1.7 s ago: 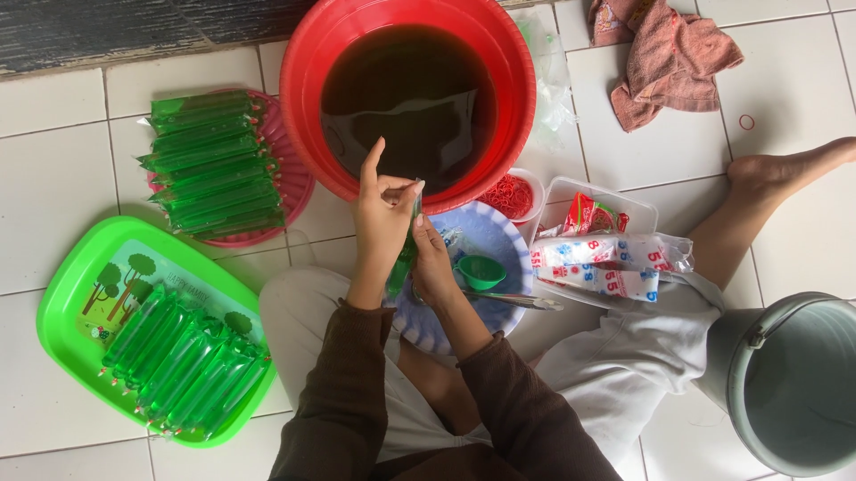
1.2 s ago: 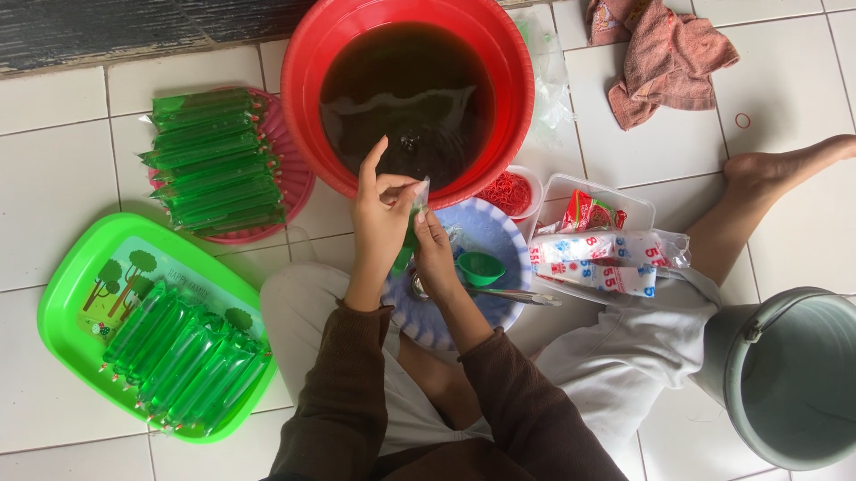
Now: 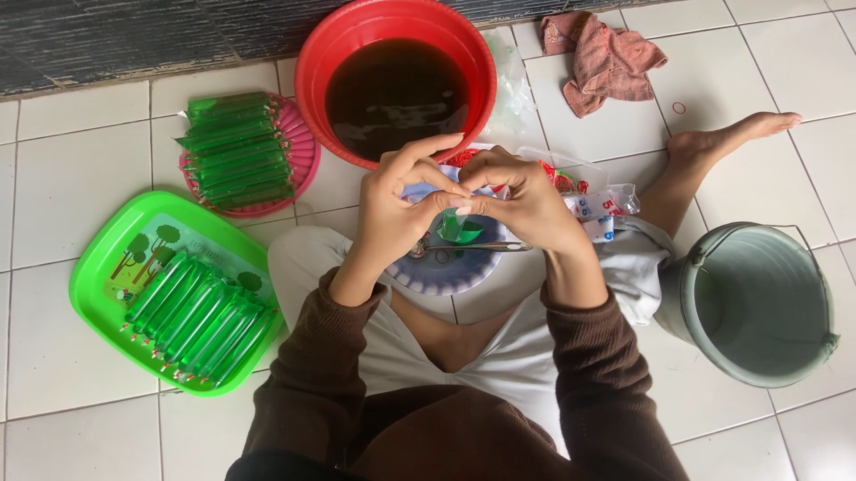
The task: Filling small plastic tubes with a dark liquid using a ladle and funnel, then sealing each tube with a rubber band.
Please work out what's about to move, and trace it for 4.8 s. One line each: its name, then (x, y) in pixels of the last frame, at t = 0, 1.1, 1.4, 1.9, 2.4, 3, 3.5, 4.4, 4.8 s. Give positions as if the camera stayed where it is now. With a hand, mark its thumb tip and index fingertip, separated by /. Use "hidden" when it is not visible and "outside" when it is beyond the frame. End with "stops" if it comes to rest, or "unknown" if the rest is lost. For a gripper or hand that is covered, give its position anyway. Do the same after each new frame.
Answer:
plastic tube of green liquid: (451, 223) (481, 243) (482, 240) (480, 267) (475, 249) (475, 255) (469, 245) (469, 233) (481, 249)
left hand: (475, 195)/(461, 144) (502, 229)/(480, 233) (491, 214)/(473, 219) (485, 209)/(480, 222) (477, 196)/(478, 209) (475, 205)/(476, 217) (475, 203)/(472, 211) (473, 199)/(472, 210) (483, 199)/(484, 213)
right hand: (450, 210)/(454, 201) (485, 272)/(502, 185) (472, 239)/(481, 226) (497, 230)/(446, 273) (483, 229)/(456, 254) (483, 234)/(458, 263) (468, 256)/(448, 241) (478, 234)/(464, 256) (495, 231)/(455, 265)

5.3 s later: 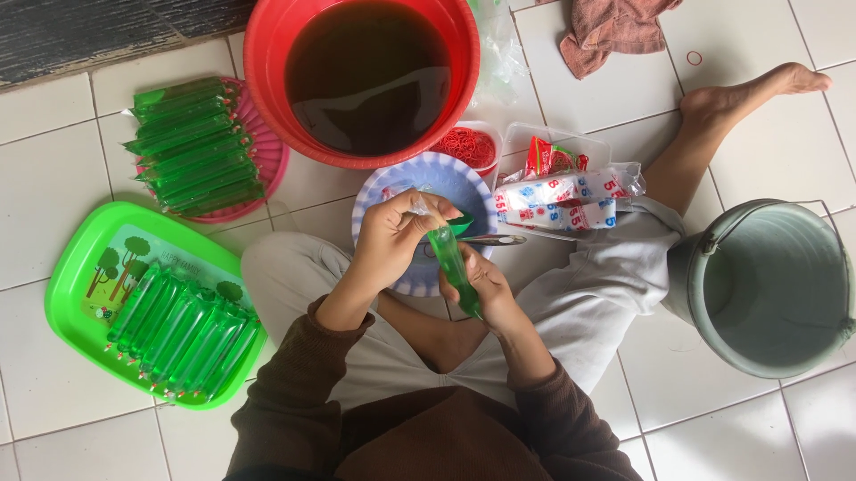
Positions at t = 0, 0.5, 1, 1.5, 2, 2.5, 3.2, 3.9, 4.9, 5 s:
plastic tube of green liquid: (452, 263) (444, 230) (432, 178) (435, 194) (429, 279) (416, 298) (408, 284) hidden (491, 342) (504, 393)
red rubber band: hidden hidden hidden (475, 143) (446, 236) (442, 257) (446, 229) (457, 265) (476, 362) (477, 355)
left hand: (441, 215)/(441, 225) (429, 189)/(430, 202) (432, 152)/(437, 168) (446, 178)/(449, 190) (438, 237)/(442, 242) (402, 252)/(411, 261) (410, 236)/(402, 260) (450, 255)/(441, 265) (489, 307)/(472, 326) (512, 365)/(488, 369)
right hand: (468, 255)/(432, 255) (459, 228)/(448, 267) (480, 149)/(479, 147) (471, 143)/(473, 143) (454, 240)/(454, 235) (482, 239)/(472, 242) (511, 202)/(518, 218) (523, 264)/(522, 289) (498, 435)/(496, 472) (387, 386)/(381, 408)

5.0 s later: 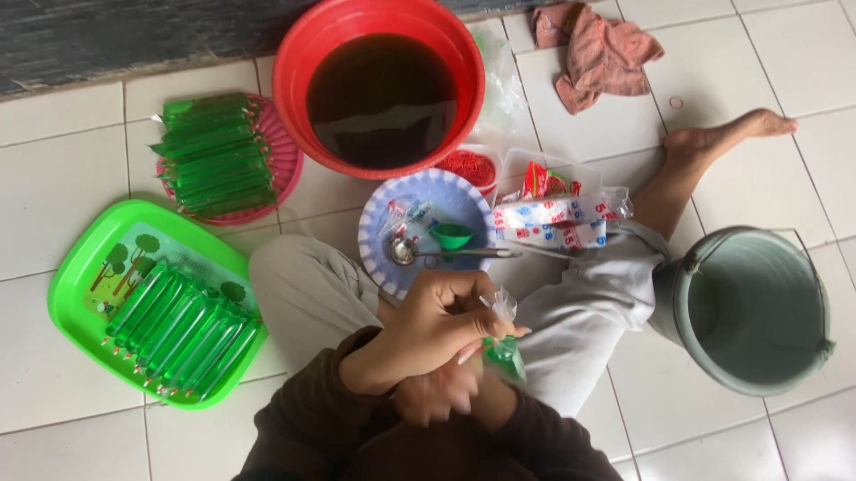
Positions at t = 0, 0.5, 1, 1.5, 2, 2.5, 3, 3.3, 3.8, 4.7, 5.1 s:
plastic tube of green liquid: (504, 347) (461, 297) (509, 302) (451, 260) (437, 258) (415, 218) (389, 222) (435, 251) (439, 270) (431, 278) (441, 246)
red rubber band: (479, 323) (483, 298) (487, 276) (462, 269) (437, 262) (433, 244) (446, 254) (445, 256) hidden hidden hidden
left hand: (512, 321)/(490, 328) (468, 260)/(467, 267) (477, 277)/(473, 284) (452, 243)/(454, 259) (430, 235)/(428, 251) (395, 226)/(395, 243) (454, 243)/(448, 249) (426, 235)/(432, 231) (433, 267)/(435, 255) (457, 289)/(447, 276) (454, 270)/(440, 259)
right hand: (392, 359)/(385, 381) (536, 339)/(508, 359) (527, 262)/(516, 276) (449, 284)/(434, 272) (452, 282)/(437, 293) (486, 258)/(461, 237) (434, 265)/(430, 267) (435, 258)/(442, 257) (448, 264)/(455, 265) (442, 268)/(436, 261) (448, 255)/(440, 224)

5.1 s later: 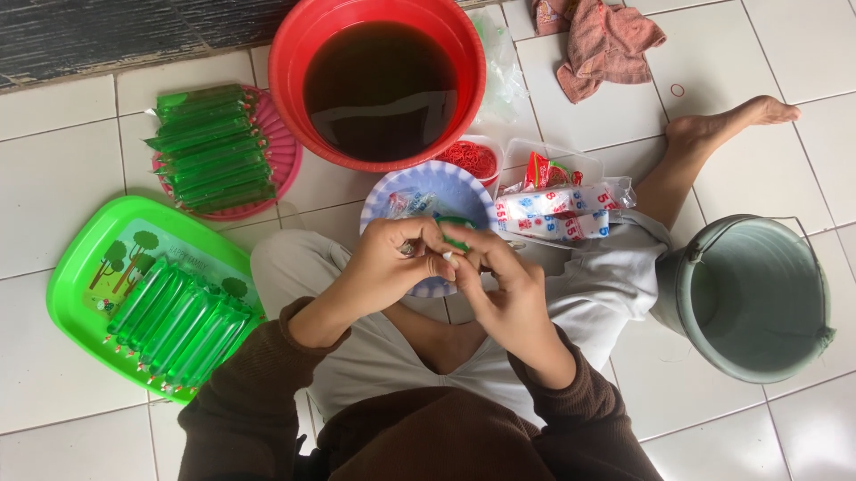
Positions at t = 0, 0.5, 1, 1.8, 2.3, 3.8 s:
plastic tube of green liquid: (451, 249) (477, 258) (470, 250) (453, 232) (443, 292) (443, 236)
red rubber band: hidden (472, 238) (475, 223) (450, 217) (452, 255) (451, 225)
left hand: (464, 272)/(449, 262) (472, 241)/(461, 239) (437, 216)/(465, 219) (434, 221)/(437, 203) (419, 248)/(427, 267) (436, 227)/(442, 224)
right hand: (459, 258)/(451, 227) (503, 237)/(535, 206) (469, 218)/(490, 185) (485, 232)/(483, 202) (489, 255)/(476, 261) (478, 228)/(488, 185)

